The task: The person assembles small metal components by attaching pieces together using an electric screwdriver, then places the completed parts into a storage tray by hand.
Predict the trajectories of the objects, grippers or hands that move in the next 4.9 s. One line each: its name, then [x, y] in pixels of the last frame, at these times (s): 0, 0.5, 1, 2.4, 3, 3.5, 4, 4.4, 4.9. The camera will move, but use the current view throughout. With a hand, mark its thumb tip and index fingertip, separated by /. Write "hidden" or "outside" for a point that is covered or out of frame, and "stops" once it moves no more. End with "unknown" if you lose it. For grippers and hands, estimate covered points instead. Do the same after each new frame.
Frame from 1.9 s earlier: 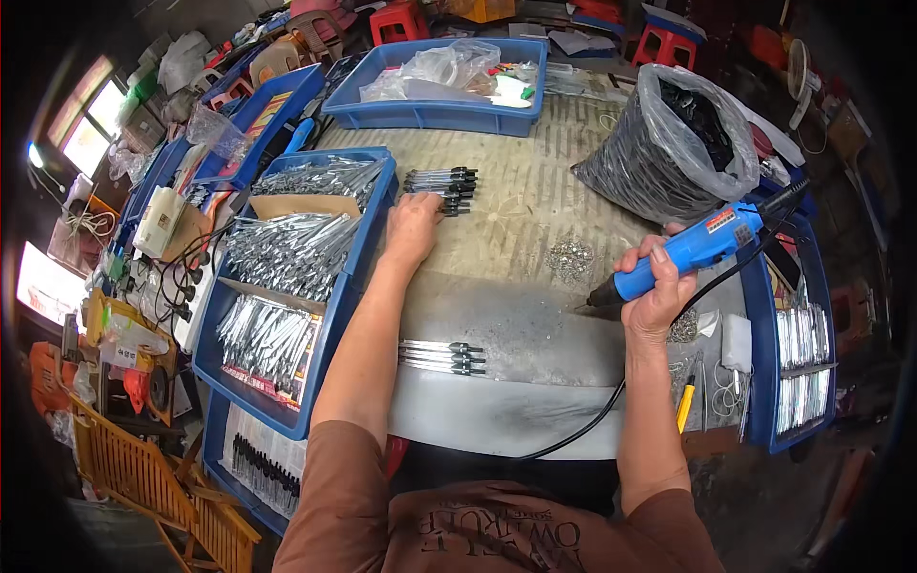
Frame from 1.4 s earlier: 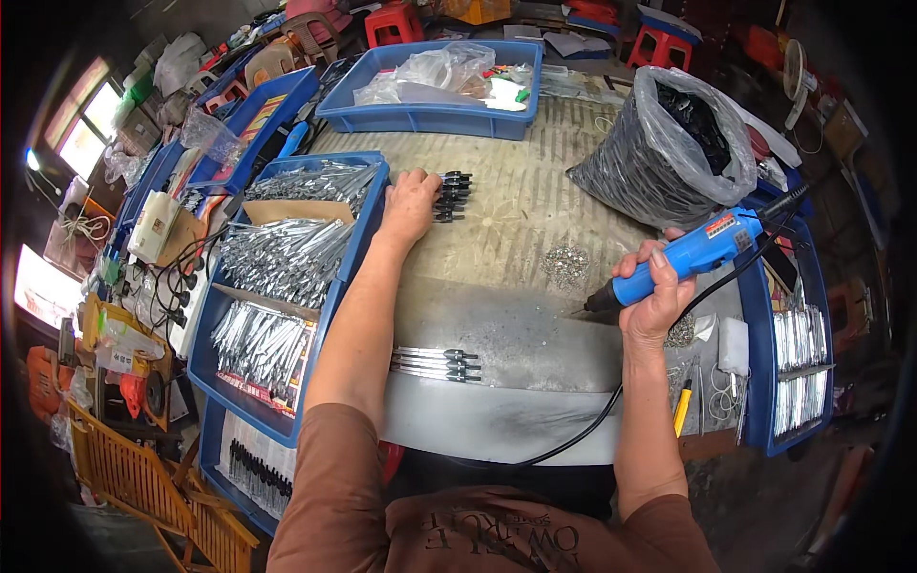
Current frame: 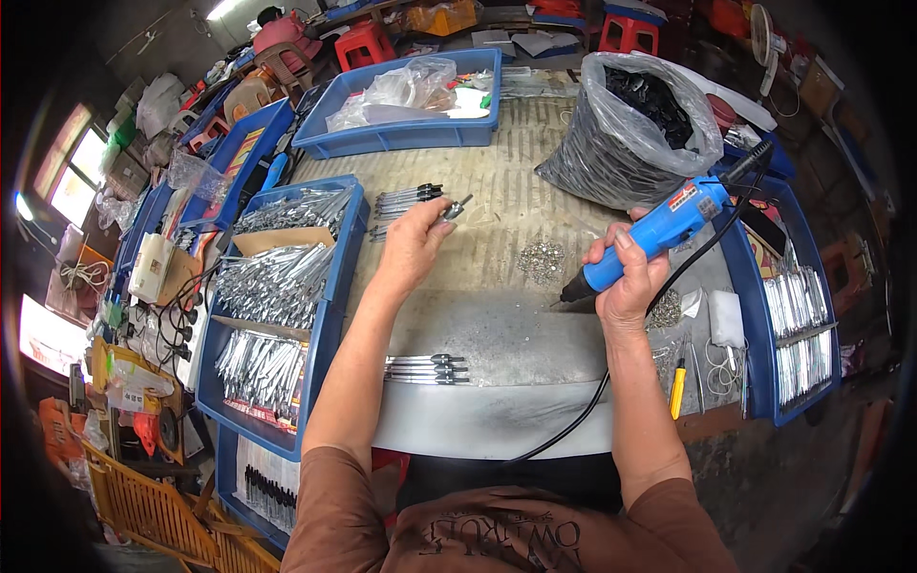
silver metal compass with black head: [444, 216] [474, 250] [486, 267] [488, 292] [487, 292] [489, 297] stops
left hand: [447, 224]/[447, 200] [465, 253]/[475, 229] [476, 268]/[489, 246] [491, 292]/[477, 280] [481, 292]/[482, 277] [482, 299]/[480, 284] [477, 301]/[473, 289] [476, 301]/[479, 285] [478, 305]/[490, 285]

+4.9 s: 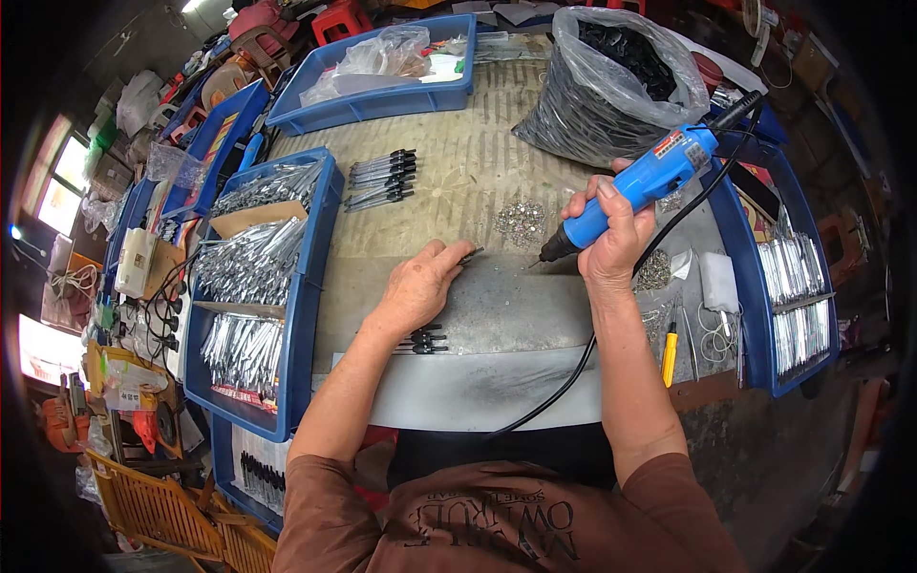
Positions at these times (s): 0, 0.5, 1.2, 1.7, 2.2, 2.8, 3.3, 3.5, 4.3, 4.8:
silver metal compass with black head: [457, 259] [456, 260] [452, 261] [452, 262] [445, 261] [414, 278] [414, 278] [414, 278] [414, 278] [443, 266]
left hand: [456, 270]/[468, 249] [456, 271]/[469, 251] [457, 269]/[457, 248] [457, 269]/[452, 256] [450, 266]/[445, 256] [477, 251]/[498, 228] [455, 250]/[477, 238] [442, 258]/[469, 242] [445, 277]/[473, 258] [445, 294]/[475, 272]

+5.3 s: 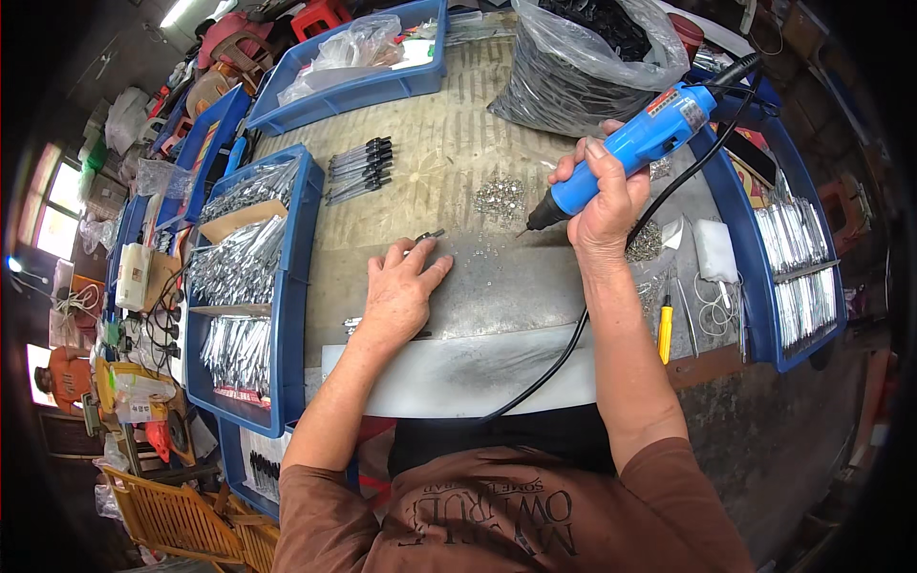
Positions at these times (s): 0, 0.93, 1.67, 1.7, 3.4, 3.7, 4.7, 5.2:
left hand: [420, 283]/[450, 259] [433, 279]/[464, 258] [429, 282]/[464, 260] [430, 283]/[465, 261] [415, 285]/[446, 262] [406, 270]/[432, 242] [399, 270]/[425, 241] [415, 252]/[412, 239]

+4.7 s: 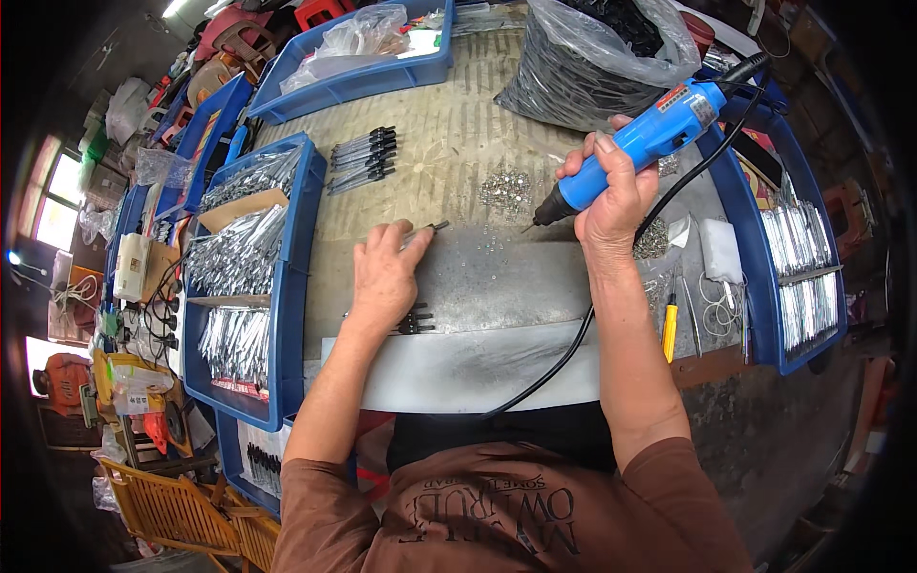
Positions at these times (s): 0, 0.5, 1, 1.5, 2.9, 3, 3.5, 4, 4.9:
blue electric screwdriver: [646, 142] [645, 142] [645, 143] [644, 142] [584, 132] [584, 134] [583, 135] [584, 133] [490, 124]
silver metal compass with black head: [414, 236] [417, 237] [429, 242] [435, 245] [445, 240] stops
left hand: [402, 261]/[429, 233] [419, 243]/[415, 230] [431, 245]/[425, 237] [436, 249]/[431, 240] [445, 246]/[438, 242] [446, 247]/[440, 243] [449, 248]/[439, 246] [447, 249]/[438, 245] [453, 247]/[446, 245]
right hand: [602, 137]/[615, 120] [604, 139]/[615, 121] [604, 138]/[614, 120] [602, 137]/[613, 121] [524, 159]/[543, 123] [525, 159]/[545, 124] [523, 159]/[543, 125] [523, 159]/[541, 124] [437, 168]/[455, 124]

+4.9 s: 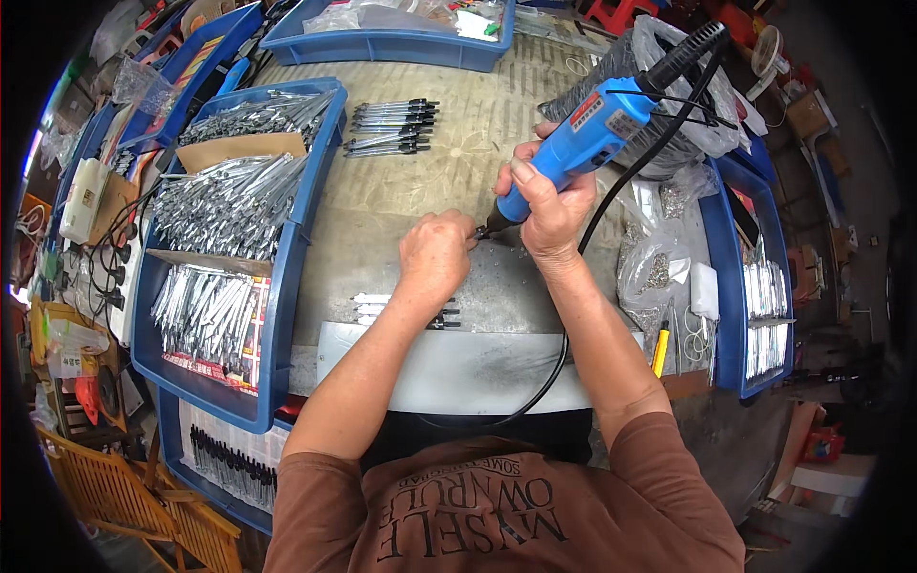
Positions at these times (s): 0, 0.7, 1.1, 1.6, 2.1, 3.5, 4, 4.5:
blue electric screwdriver: [580, 140] [573, 142] [529, 125] [591, 147] [642, 172] hidden [541, 118] [635, 163]
right hand: [518, 165]/[538, 126] [510, 167]/[532, 130] [470, 171]/[490, 136] [507, 183]/[533, 136] [573, 184]/[591, 148] unknown

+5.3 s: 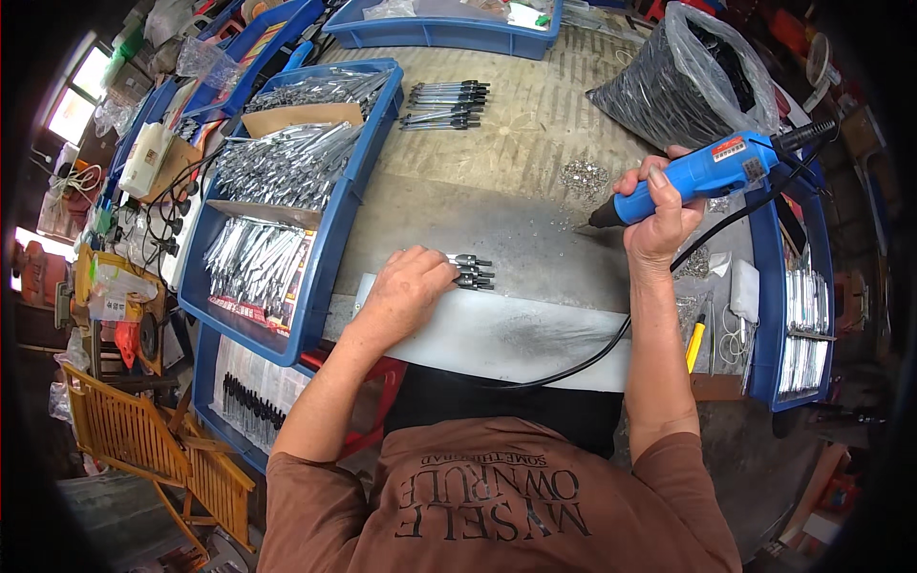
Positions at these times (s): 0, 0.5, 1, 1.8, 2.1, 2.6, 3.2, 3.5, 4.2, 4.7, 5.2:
blue electric screwdriver: [699, 175] [702, 182] [710, 184] [701, 177] [702, 177] [703, 177] [702, 177] [683, 159] [629, 135] [610, 132] [604, 131]
silver metal compass with black head: [438, 126] [438, 126] [445, 127] [491, 210] [501, 212] [518, 221] [521, 219] stops
left hand: [449, 284]/[449, 274] [442, 140]/[441, 131] [444, 120]/[443, 116] [484, 215]/[483, 206] [497, 220]/[496, 210] [512, 227]/[511, 217] [516, 227]/[509, 221] [518, 226]/[513, 223] stops
right hand: [657, 172]/[668, 146] [656, 179]/[671, 153] [665, 181]/[676, 155] [654, 176]/[667, 151] [655, 175]/[668, 150] [654, 174]/[670, 151] [654, 175]/[668, 150] [626, 164]/[643, 137] [566, 155]/[585, 123] [543, 163]/[563, 130] [534, 168]/[559, 128]

